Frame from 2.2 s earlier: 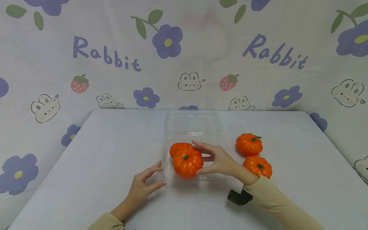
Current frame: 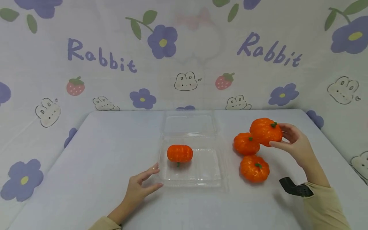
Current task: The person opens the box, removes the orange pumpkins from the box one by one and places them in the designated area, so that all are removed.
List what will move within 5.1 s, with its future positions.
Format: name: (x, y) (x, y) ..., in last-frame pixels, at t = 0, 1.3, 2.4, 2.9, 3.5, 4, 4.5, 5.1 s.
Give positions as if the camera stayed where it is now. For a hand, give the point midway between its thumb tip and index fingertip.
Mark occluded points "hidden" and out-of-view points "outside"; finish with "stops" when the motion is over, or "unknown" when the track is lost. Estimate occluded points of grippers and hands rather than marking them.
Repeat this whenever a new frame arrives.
orange pumpkin with short green stem: (266, 132) (274, 145) stops
right hand: (269, 131) (275, 142) (276, 141) (275, 131) (234, 116) (198, 131) (183, 141) (185, 152)

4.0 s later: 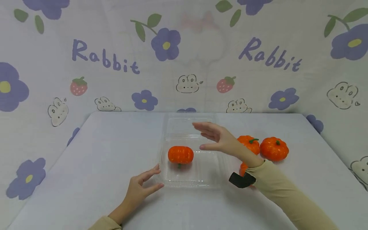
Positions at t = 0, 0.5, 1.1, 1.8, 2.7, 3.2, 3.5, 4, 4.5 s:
orange pumpkin with long green stem: (181, 155) (181, 155) (182, 155) (184, 153) (186, 150) (191, 146) (196, 145) (210, 144) (237, 141)
right hand: (200, 133) (185, 143) (186, 154) (188, 149) (191, 143) (197, 138) (201, 138) (215, 137) (241, 134)

